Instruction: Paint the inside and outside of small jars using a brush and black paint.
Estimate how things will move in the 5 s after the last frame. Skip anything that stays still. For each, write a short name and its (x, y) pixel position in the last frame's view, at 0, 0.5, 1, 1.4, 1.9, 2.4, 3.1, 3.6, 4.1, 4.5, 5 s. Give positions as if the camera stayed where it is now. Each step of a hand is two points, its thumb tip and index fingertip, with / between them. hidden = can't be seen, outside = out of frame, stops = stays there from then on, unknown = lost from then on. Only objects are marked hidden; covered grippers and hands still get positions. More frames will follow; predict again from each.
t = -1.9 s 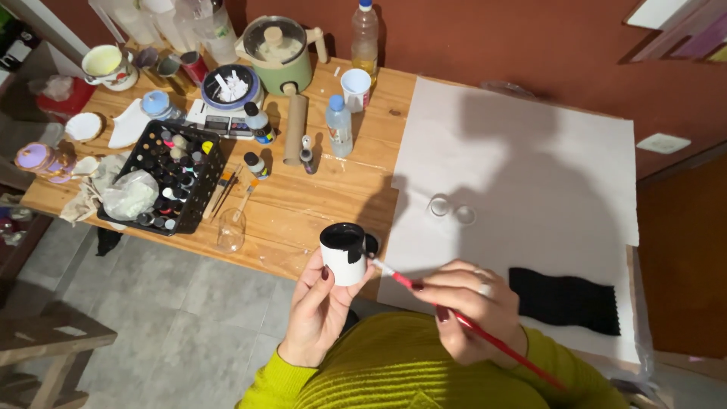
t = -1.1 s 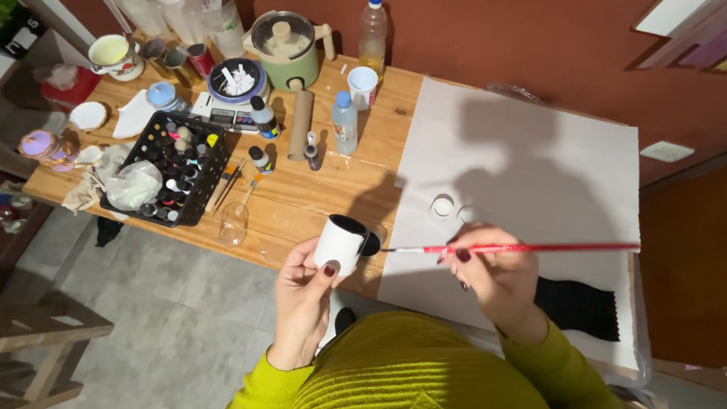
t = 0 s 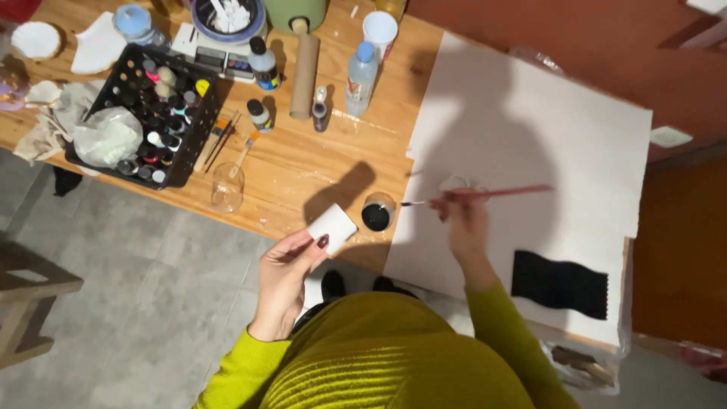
small white jar with black paint: (332, 229) (374, 227) (384, 227) (385, 227) (386, 227) (387, 229) (387, 229) (392, 232) stops
long red paintbrush: (477, 195) (494, 226) (515, 239) (506, 233) (515, 228) (527, 223) (515, 229) (525, 215) (514, 234) (531, 225) (515, 242)
left hand: (318, 244)/(313, 227) (361, 242)/(357, 227) (368, 240)/(365, 228) (366, 239)/(366, 230) (371, 241)/(370, 230) (379, 248)/(366, 226) (381, 254)/(365, 224) (389, 258)/(367, 226) (392, 260)/(371, 229) stops
right hand: (436, 203)/(435, 197) (456, 229)/(453, 229) (479, 230)/(474, 228) (469, 230)/(467, 227) (480, 223)/(476, 220) (472, 229)/(471, 224) (480, 222)/(477, 220) (486, 212)/(484, 217) (477, 223)/(478, 229) (477, 226)/(481, 227) (483, 225)/(484, 229)

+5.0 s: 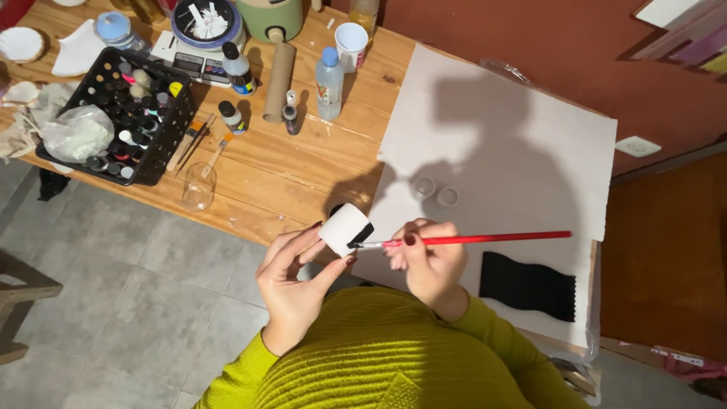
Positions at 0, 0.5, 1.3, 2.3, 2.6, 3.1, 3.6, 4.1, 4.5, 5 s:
long red paintbrush: (460, 240) (487, 217) (476, 217) (486, 234) (481, 241) (490, 236) (478, 241) (457, 261) (486, 245) (472, 254)
left hand: (343, 259)/(319, 225) (345, 259)/(318, 228) (351, 260)/(324, 230) (344, 260)/(320, 226) (340, 258)/(319, 225) (337, 252)/(321, 224) (332, 248)/(326, 227) (326, 245)/(330, 232) (323, 245)/(331, 236) (318, 242)/(337, 238)
right hand: (430, 222)/(432, 226) (438, 214)/(439, 218) (428, 216)/(433, 219) (446, 222)/(446, 225) (444, 225)/(445, 228) (435, 227)/(436, 232) (422, 236)/(428, 238) (429, 239)/(431, 240) (419, 242)/(426, 241) (421, 243)/(430, 245)

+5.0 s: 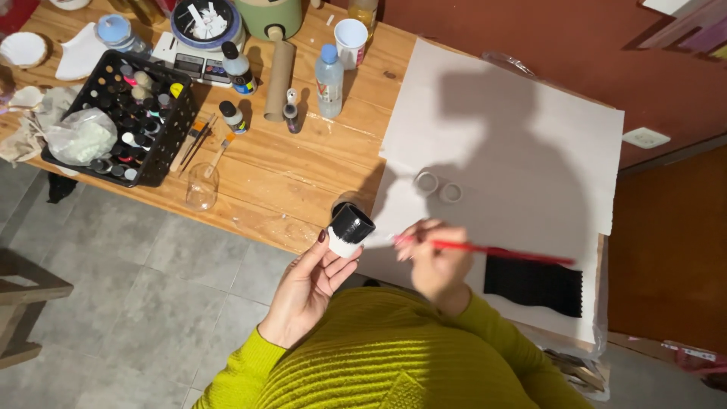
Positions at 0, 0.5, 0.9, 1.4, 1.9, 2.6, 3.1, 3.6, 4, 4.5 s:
small white jar with black paint: (349, 229) (348, 230) (345, 228) (296, 218) (292, 227) (323, 220) (328, 223) (327, 221) (319, 223) (290, 221)
long red paintbrush: (473, 249) (457, 264) (496, 230) (371, 204) (359, 203) (448, 202) (456, 223) (458, 215) (469, 174) (367, 197)
left hand: (319, 239)/(338, 234) (318, 239)/(336, 234) (317, 238)/(335, 233) (297, 243)/(271, 219) (300, 250)/(251, 227) (326, 246)/(284, 255) (328, 249)/(288, 262) (327, 249)/(288, 262) (320, 247)/(281, 263) (297, 245)/(256, 263)
right hand: (421, 238)/(431, 240) (428, 242)/(430, 236) (435, 223)/(439, 227) (360, 207)/(363, 205) (345, 210)/(349, 203) (422, 213)/(413, 214) (410, 229)/(403, 223) (426, 210)/(418, 208) (426, 180)/(422, 178) (359, 208)/(364, 205)

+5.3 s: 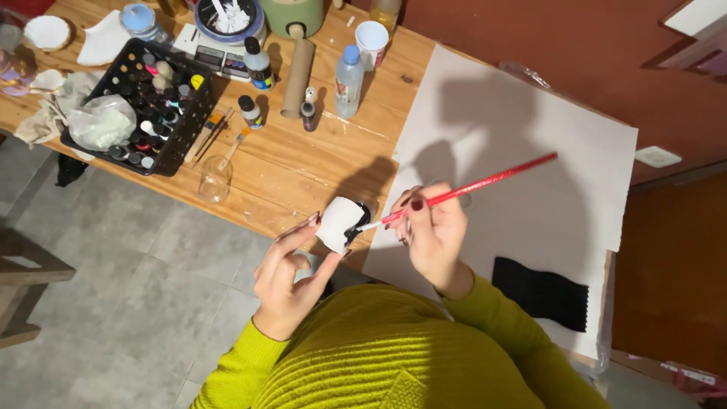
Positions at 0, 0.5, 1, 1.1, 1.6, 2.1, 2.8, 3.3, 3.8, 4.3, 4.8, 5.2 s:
small white jar with black paint: (342, 225) (340, 224) (343, 224) (345, 227) (348, 228) (350, 228) (354, 233) (352, 232) (350, 227) (350, 225) (335, 209) (334, 210)
long red paintbrush: (453, 193) (475, 193) (457, 212) (475, 192) (470, 207) (487, 169) (499, 177) (497, 178) (503, 187) (490, 203) (437, 315) (445, 296)
left hand: (338, 248)/(302, 267) (336, 248)/(299, 269) (340, 249)/(301, 272) (341, 251)/(303, 273) (340, 252)/(310, 274) (341, 253)/(318, 275) (342, 253)/(316, 278) (347, 254)/(311, 281) (347, 252)/(309, 278) (348, 250)/(308, 276) (341, 232)/(309, 259) (341, 235)/(311, 261)
right hand: (425, 199)/(421, 202) (427, 204)/(425, 204) (430, 208)/(425, 206) (430, 205)/(427, 204) (437, 201)/(434, 202) (435, 191)/(432, 191) (446, 181)/(441, 181) (450, 186)/(443, 187) (448, 201)/(446, 204) (449, 206)/(448, 206) (389, 270)/(402, 266) (391, 270)/(405, 266)

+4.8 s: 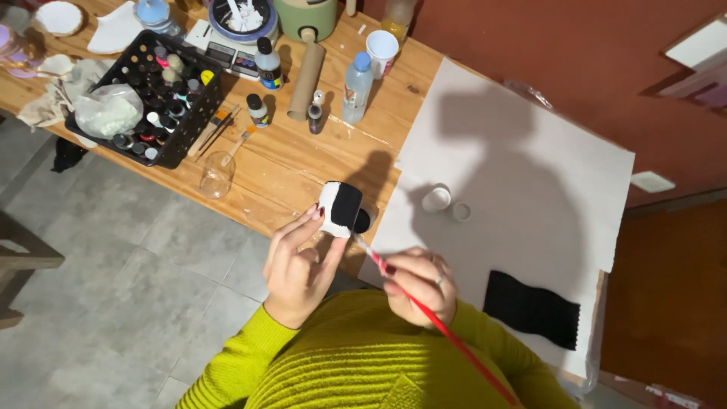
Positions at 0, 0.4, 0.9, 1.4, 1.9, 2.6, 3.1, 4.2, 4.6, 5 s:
long red paintbrush: (435, 319) (444, 300) (439, 307) (431, 308) (456, 295) (432, 325) (457, 216) (426, 309) (438, 296) (458, 216)
left hand: (343, 232)/(311, 256) (343, 235)/(313, 259) (341, 235)/(319, 255) (340, 238)/(322, 257) (341, 237)/(322, 257) (342, 237)/(317, 262) (344, 241)/(305, 252) (340, 236)/(301, 248) (337, 238)/(299, 251) (335, 244)/(296, 248)
right hand: (390, 272)/(403, 268) (392, 272)/(406, 269) (385, 282)/(399, 273) (376, 282)/(387, 271) (394, 266)/(404, 262) (379, 287)/(393, 275) (449, 222)/(441, 219) (368, 277)/(384, 271) (389, 271)/(405, 266) (438, 209)/(433, 209)

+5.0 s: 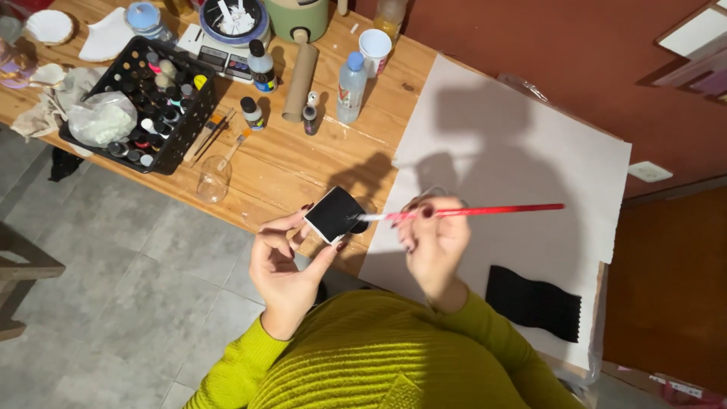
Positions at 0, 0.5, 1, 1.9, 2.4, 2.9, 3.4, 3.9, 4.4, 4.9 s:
small white jar with black paint: (334, 215) (336, 215) (332, 216) (326, 208) (323, 207) (334, 213) (331, 213) (334, 214) (332, 212) (329, 200)
long red paintbrush: (454, 212) (473, 212) (486, 199) (403, 316) (433, 292) (423, 287) (427, 298) (453, 207) (471, 233) (397, 294)
left hand: (332, 244)/(293, 249) (336, 248)/(294, 251) (331, 244)/(291, 245) (329, 239)/(287, 242) (324, 236)/(284, 237) (327, 236)/(290, 238) (323, 235)/(288, 239) (327, 239)/(289, 239) (323, 235)/(291, 239) (317, 225)/(307, 234)
right hand: (434, 207)/(429, 207) (442, 201)/(439, 201) (439, 203)/(436, 202) (360, 274)/(375, 270) (378, 264)/(396, 263) (375, 251)/(388, 247) (377, 260)/(389, 258) (417, 208)/(412, 208) (423, 213)/(423, 213) (388, 271)/(384, 259)

